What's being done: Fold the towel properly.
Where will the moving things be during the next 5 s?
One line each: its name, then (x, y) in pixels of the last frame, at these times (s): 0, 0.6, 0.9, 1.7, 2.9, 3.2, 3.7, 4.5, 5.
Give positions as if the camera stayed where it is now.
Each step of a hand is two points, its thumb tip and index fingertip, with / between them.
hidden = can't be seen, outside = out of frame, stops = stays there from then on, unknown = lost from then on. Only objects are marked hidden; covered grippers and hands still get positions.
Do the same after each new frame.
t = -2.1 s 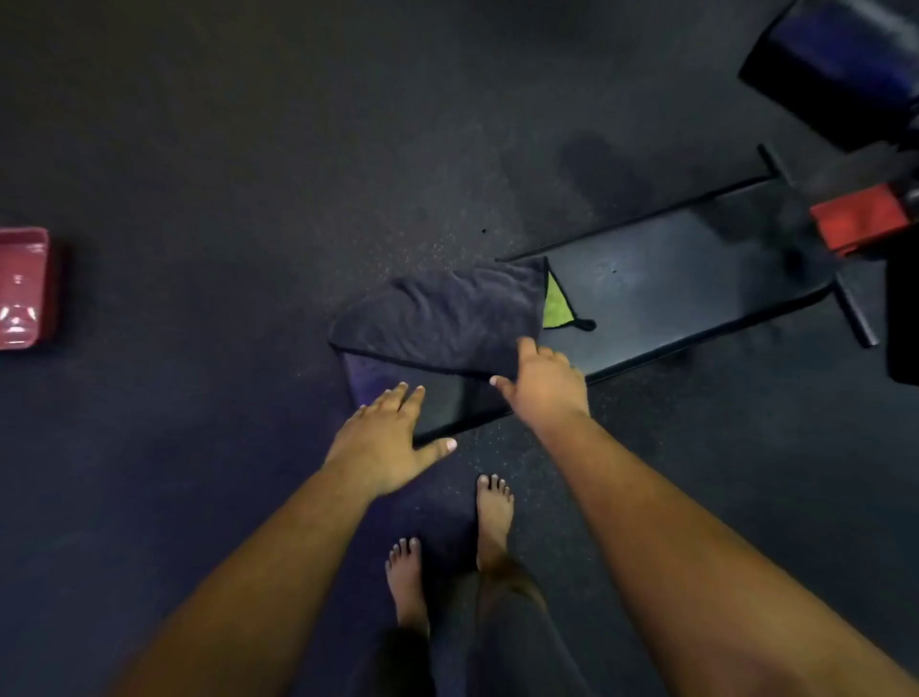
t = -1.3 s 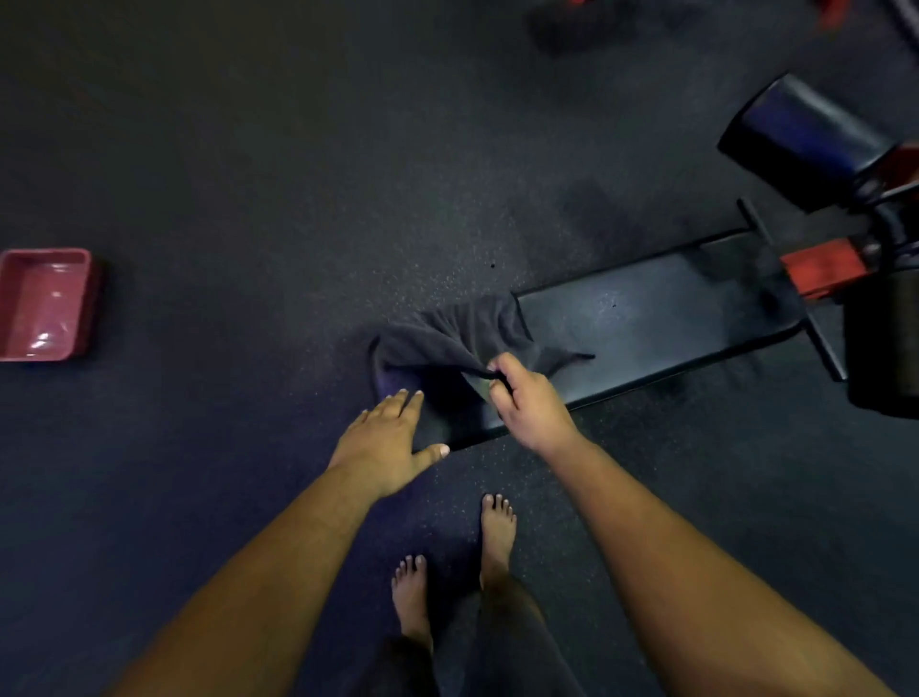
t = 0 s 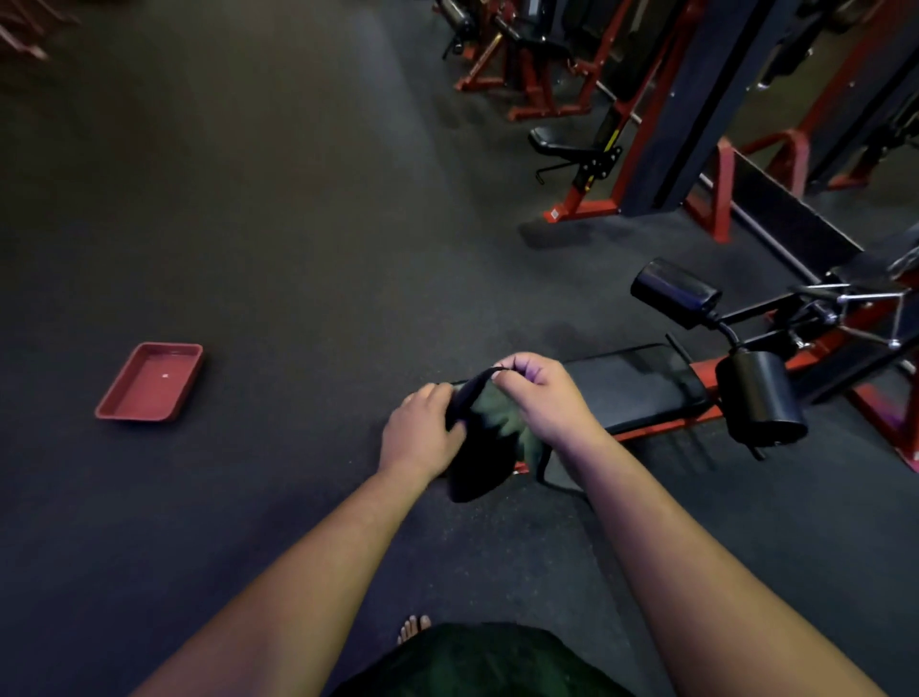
grey and green towel: (488, 435) (486, 432) (482, 419) (455, 430) (464, 364) (476, 455) (452, 413) (456, 406) (458, 402)
left hand: (459, 421)/(450, 408) (448, 431)/(439, 403) (383, 438)/(400, 428) (460, 389)/(466, 375) (405, 274)/(426, 279) (445, 397)/(443, 392) (419, 392)/(410, 389) (405, 389)/(395, 373) (408, 402)/(416, 391)
right hand: (496, 377)/(492, 386) (533, 342)/(529, 352) (543, 350)/(531, 341) (469, 381)/(477, 377) (502, 370)/(494, 358) (515, 356)/(507, 362) (512, 357)/(529, 333) (510, 382)/(499, 357) (483, 379)/(485, 361)

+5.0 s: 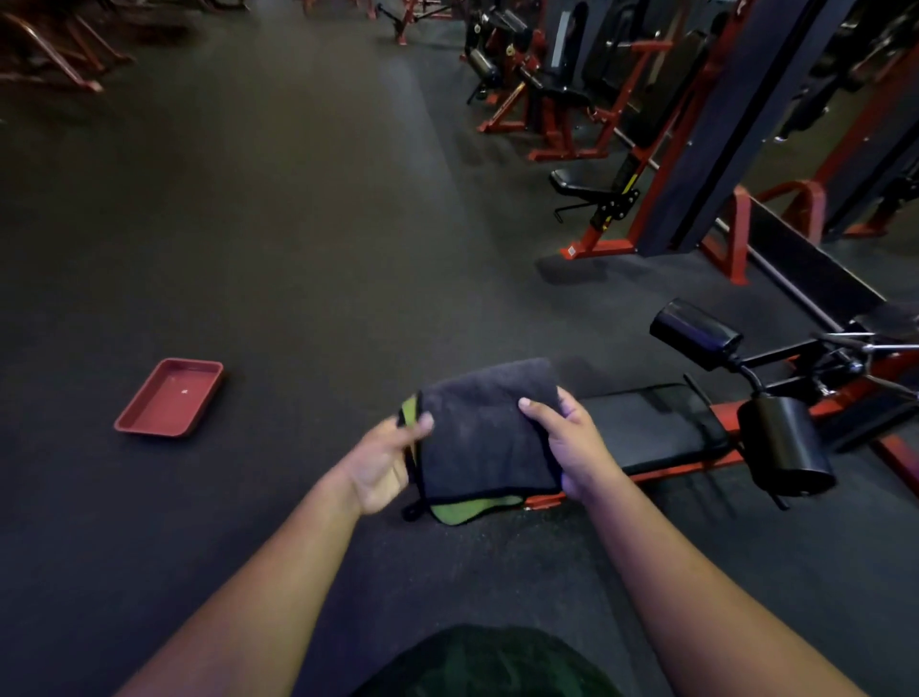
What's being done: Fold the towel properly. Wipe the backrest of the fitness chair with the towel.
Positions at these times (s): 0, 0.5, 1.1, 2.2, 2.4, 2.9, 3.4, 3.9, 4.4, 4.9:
grey and green towel: (485, 435) (506, 465) (493, 413) (481, 444) (467, 431) (481, 425) (529, 419) (555, 446) (591, 442) (587, 404)
left hand: (440, 432)/(446, 422) (448, 469)/(425, 454) (457, 458)/(436, 444) (446, 482)/(431, 464) (446, 485)/(430, 469) (459, 463)/(445, 443) (466, 464)/(449, 440) (467, 462)/(450, 440) (524, 450)/(512, 426) (529, 451)/(512, 426)
right hand: (514, 414)/(516, 396) (512, 459)/(509, 444) (501, 444)/(490, 435) (456, 457)/(450, 434) (439, 440)/(439, 419) (458, 426)/(462, 408) (501, 426)/(514, 409) (534, 455)/(549, 437) (570, 450)/(582, 433) (561, 397)/(570, 389)

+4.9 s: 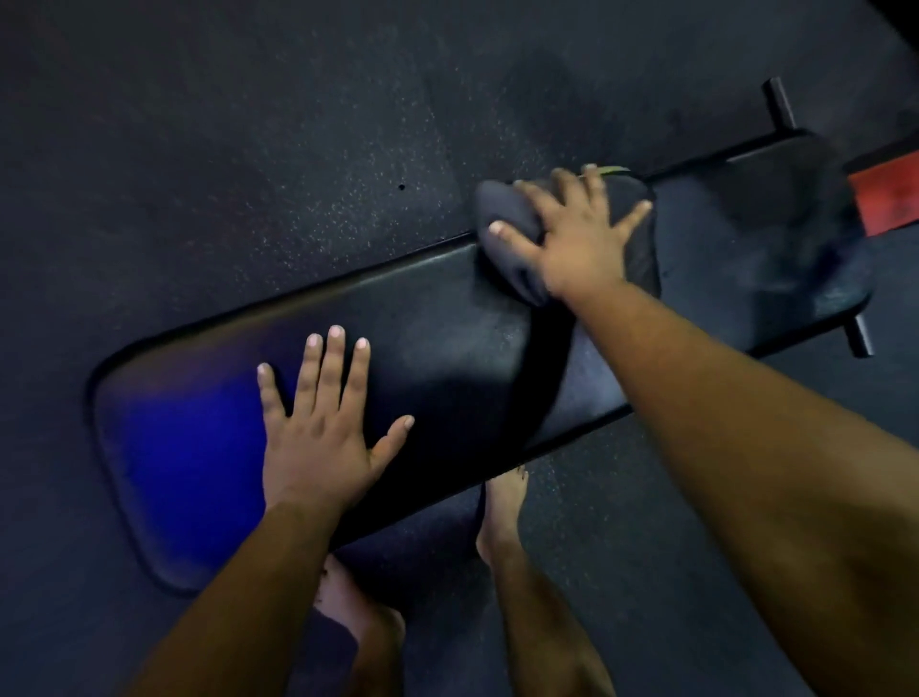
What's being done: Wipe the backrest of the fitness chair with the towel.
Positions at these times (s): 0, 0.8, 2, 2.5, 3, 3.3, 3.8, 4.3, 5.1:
grey and green towel: (564, 237) (528, 347) (672, 256) (750, 219) (757, 184) (835, 172) (827, 220) (752, 315) (761, 418)
left hand: (400, 414)/(351, 342) (397, 414)/(347, 346) (585, 290)/(574, 223) (653, 271)/(640, 206) (655, 279)/(643, 209) (661, 280)/(647, 210) (658, 280)/(646, 211) (661, 278)/(646, 212) (713, 331)/(711, 255)
right hand: (491, 228)/(520, 184) (463, 393)/(488, 319) (603, 274)/(625, 214) (693, 243)/(712, 190) (693, 183)/(718, 146) (796, 167)/(827, 149) (791, 220)/(830, 190) (729, 320)/(776, 308) (761, 448)/(793, 414)

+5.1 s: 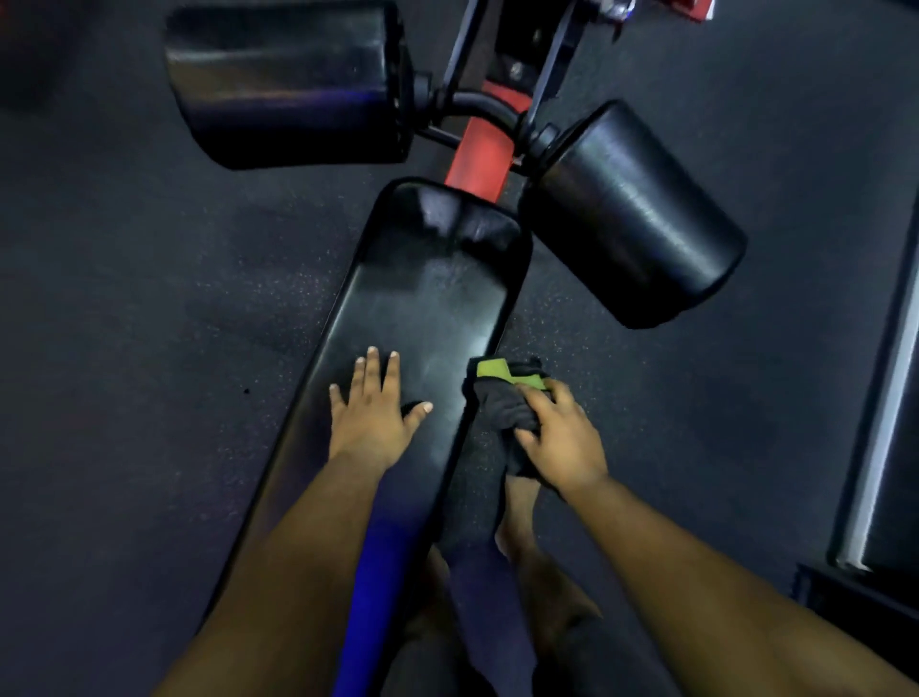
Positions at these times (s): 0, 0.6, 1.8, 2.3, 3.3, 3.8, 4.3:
grey and green towel: (510, 405) (673, 198) (699, 226) (714, 211) (689, 170) (708, 197) (717, 215)
left hand: (430, 395)/(392, 346) (563, 220)/(558, 133) (615, 211)/(602, 83) (572, 258)/(585, 117) (581, 267)/(583, 119) (617, 215)/(601, 82) (612, 245)/(607, 105)
right hand: (522, 425)/(526, 381) (630, 251)/(689, 161) (666, 229)/(709, 194) (669, 218)/(702, 183) (641, 116)/(639, 122) (649, 176)/(672, 153) (694, 235)/(712, 209)

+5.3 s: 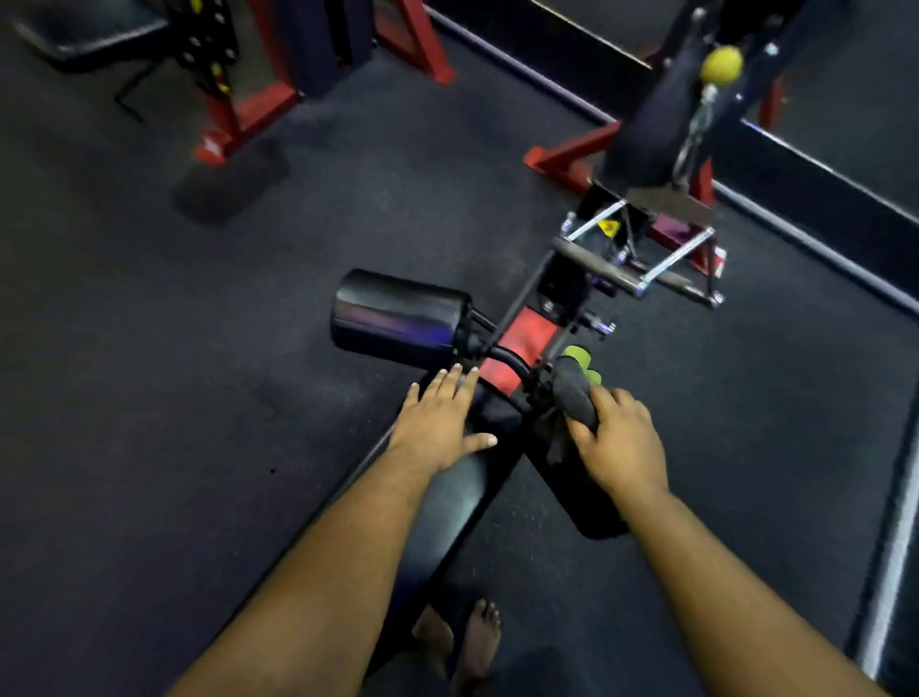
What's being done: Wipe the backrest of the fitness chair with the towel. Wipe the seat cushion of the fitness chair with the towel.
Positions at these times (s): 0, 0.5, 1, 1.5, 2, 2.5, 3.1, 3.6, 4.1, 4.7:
grey and green towel: (577, 395) (444, 308) (451, 296) (393, 276) (422, 290) (439, 305) (397, 291) (413, 294) (431, 353) outside
left hand: (495, 436)/(470, 363) (399, 357)/(346, 302) (413, 306)/(377, 258) (406, 344)/(338, 291) (403, 326)/(343, 267) (399, 348)/(349, 280) (400, 362)/(337, 301) (392, 360)/(333, 290) (366, 462)/(303, 401) outside
right hand: (573, 420)/(586, 399) (410, 326)/(415, 285) (435, 302)/(441, 290) (366, 283)/(359, 260) (391, 294)/(388, 266) (420, 332)/(415, 299) (383, 311)/(377, 281) (358, 304)/(363, 275) (433, 386)/(412, 353) outside

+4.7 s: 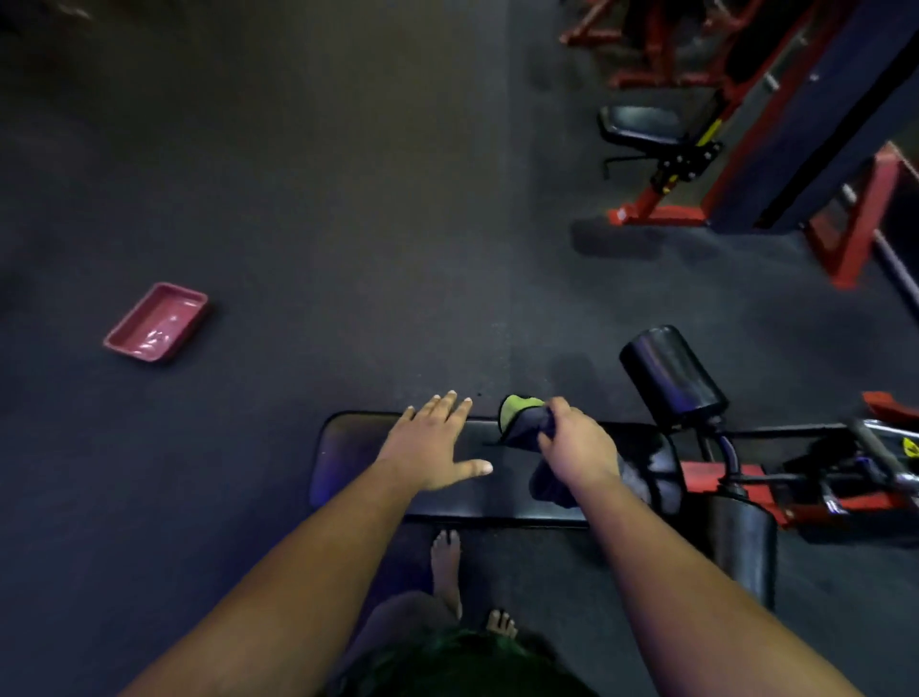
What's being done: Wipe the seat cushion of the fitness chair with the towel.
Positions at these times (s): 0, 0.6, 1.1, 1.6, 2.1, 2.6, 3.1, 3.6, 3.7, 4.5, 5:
grey and green towel: (538, 443) (292, 392) (178, 216) (252, 83) outside outside outside outside outside outside outside
left hand: (486, 463)/(460, 393) (158, 396)/(150, 298) (47, 175)/(43, 90) (168, 35)/outside outside outside outside outside outside outside outside
right hand: (538, 434)/(545, 417) (267, 350)/(293, 330) (163, 161)/(184, 143) (246, 31)/(260, 19) outside outside outside outside outside outside outside

